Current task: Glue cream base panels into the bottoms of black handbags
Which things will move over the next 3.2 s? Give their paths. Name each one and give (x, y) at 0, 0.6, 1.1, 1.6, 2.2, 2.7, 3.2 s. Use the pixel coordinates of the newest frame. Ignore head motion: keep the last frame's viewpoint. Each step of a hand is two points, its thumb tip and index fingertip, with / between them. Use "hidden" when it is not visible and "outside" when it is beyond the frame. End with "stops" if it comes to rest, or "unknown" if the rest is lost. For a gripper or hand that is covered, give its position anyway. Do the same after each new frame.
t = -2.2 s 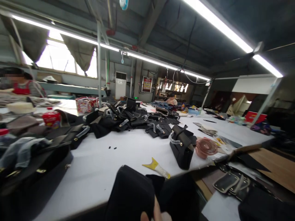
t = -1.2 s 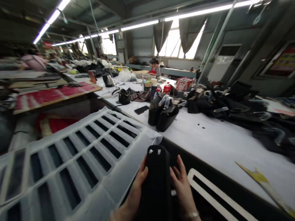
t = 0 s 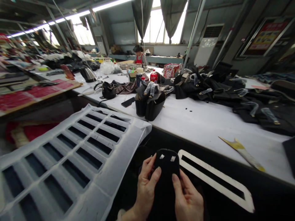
black handbag: (164, 187) (164, 190) (160, 188) (159, 192) (157, 198) (161, 204) (167, 202)
left hand: (158, 166)/(158, 154) (160, 156)/(165, 153) (149, 146)/(170, 153) (157, 150)/(174, 157) (164, 159)/(175, 162) (168, 162)/(179, 168) (158, 155)/(176, 161)
right hand: (173, 175)/(173, 166) (174, 172)/(172, 166) (173, 169)/(177, 152) (174, 173)/(171, 167) (172, 190)/(166, 188) unknown

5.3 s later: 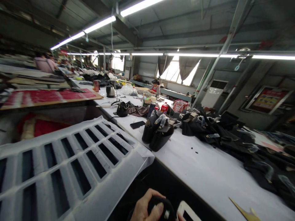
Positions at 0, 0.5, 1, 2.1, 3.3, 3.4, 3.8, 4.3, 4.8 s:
black handbag: (158, 210) outside outside outside outside outside outside outside outside

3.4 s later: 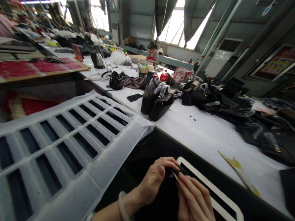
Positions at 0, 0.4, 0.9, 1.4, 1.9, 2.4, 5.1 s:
black handbag: (166, 200) (164, 206) (170, 206) (168, 210) (172, 212) (167, 211) outside
left hand: (163, 166)/(179, 170) (161, 168)/(177, 176) (166, 173)/(182, 176) (166, 175)/(182, 183) (168, 171)/(182, 181) (165, 175)/(180, 183) (167, 173)/(184, 170)
right hand: (181, 186)/(176, 179) (179, 202)/(174, 188) (185, 183)/(187, 182) (186, 199)/(178, 200) (182, 192)/(183, 187) (182, 190)/(178, 191) outside

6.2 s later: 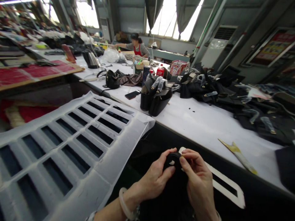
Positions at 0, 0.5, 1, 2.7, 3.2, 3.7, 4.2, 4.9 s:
black handbag: (173, 192) (166, 182) (170, 182) (177, 191) (178, 190) (180, 190) (173, 181) (175, 179)
left hand: (173, 168)/(176, 150) (163, 164)/(164, 153) (167, 162)/(169, 155) (175, 151)/(185, 155) (184, 163)/(187, 155) (184, 167)/(185, 153) (173, 159)/(171, 146) (176, 161)/(175, 160)
right hand: (183, 157)/(184, 157) (177, 172)/(178, 170) (181, 167)/(182, 169) unknown

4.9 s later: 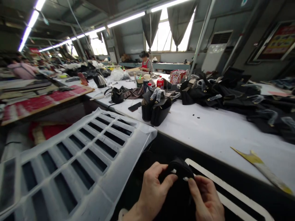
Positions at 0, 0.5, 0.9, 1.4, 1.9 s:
black handbag: (176, 195) (177, 202) (182, 194) (180, 189) (171, 193)
left hand: (175, 174)/(175, 173) (171, 169)/(172, 185) (178, 177)/(180, 169) (173, 159)/(178, 162) (169, 163)/(171, 162)
right hand: (189, 180)/(191, 179) (189, 176)/(193, 182) (195, 171)/(201, 175) (195, 160)/(197, 168) (183, 174)/(185, 169)

